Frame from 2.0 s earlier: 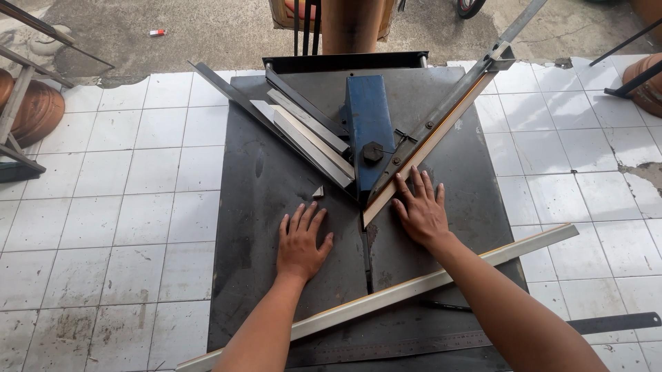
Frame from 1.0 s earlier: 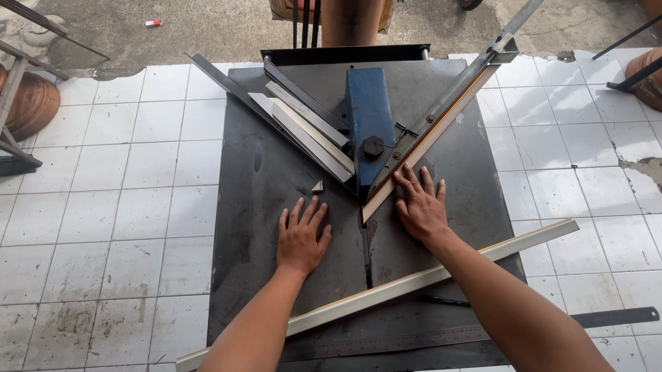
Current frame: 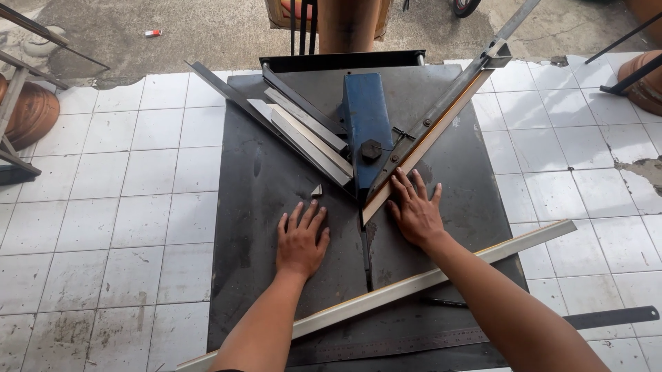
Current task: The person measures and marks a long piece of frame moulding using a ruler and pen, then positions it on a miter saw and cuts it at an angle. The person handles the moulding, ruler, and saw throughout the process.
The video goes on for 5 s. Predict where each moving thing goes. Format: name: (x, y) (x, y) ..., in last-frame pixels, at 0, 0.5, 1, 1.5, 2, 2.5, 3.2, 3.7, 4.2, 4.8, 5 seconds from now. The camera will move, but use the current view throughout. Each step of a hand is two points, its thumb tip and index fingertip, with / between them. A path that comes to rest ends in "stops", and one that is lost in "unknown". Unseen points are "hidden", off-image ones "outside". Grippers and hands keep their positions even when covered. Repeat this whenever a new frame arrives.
short gold-edged frame moulding: (427, 145) (429, 149) (432, 150) (431, 148) (426, 145) (427, 144) (425, 138) (422, 118) (426, 139) (428, 144) (427, 145)
miter saw sliding metal table: (363, 210) (363, 210) (363, 210) (363, 210) (363, 210) (363, 210) (361, 200) (357, 178) (362, 203) stops
left hand: (326, 230)/(325, 209) (327, 230)/(324, 209) (327, 230)/(325, 209) (328, 229)/(325, 209) (327, 231)/(325, 209) (327, 231)/(325, 209) (325, 222)/(324, 202) (324, 202)/(323, 183) (326, 224)/(325, 204) stops
right hand: (391, 202)/(391, 177) (396, 201)/(391, 186) (395, 199)/(388, 191) (393, 192)/(388, 181) (393, 205)/(391, 180) (389, 208)/(392, 178) (396, 202)/(389, 172) (394, 184)/(386, 153) (396, 199)/(391, 174) (396, 195)/(390, 183) (399, 194)/(395, 189)

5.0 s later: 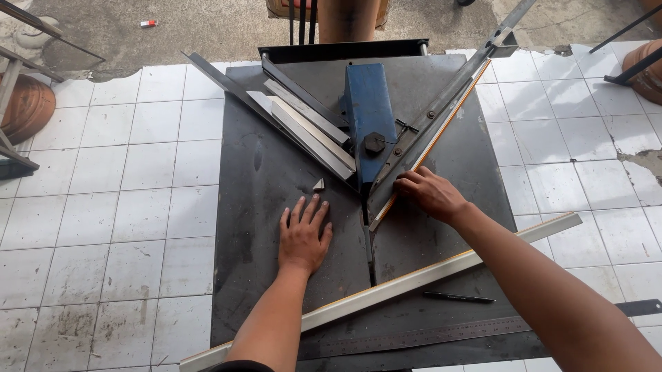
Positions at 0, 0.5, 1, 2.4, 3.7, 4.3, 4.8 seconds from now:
short gold-edged frame moulding: (431, 143) (430, 141) (431, 136) (427, 128) (437, 141) (433, 133) (430, 128)
right hand: (402, 193)/(398, 187) (399, 197)/(388, 180) (394, 198)/(393, 170) (399, 194)/(388, 166) (400, 189)/(398, 178) (398, 186)/(391, 169) (394, 187)/(395, 160)

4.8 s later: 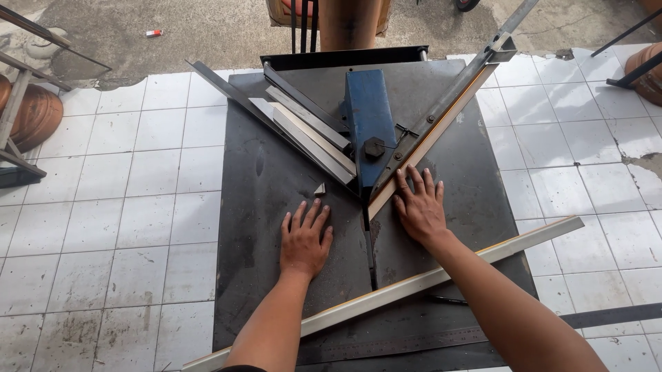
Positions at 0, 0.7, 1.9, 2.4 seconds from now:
short gold-edged frame moulding: (431, 139) (431, 143) (423, 111) (430, 139)
miter saw sliding metal table: (367, 210) (367, 210) (361, 169) (365, 205)
left hand: (330, 229)/(329, 209) (330, 229)/(328, 209) (322, 191)/(326, 173) (325, 224)/(328, 204)
right hand: (396, 198)/(397, 171) (395, 201)/(396, 174) (396, 170)/(391, 141) (401, 198)/(395, 171)

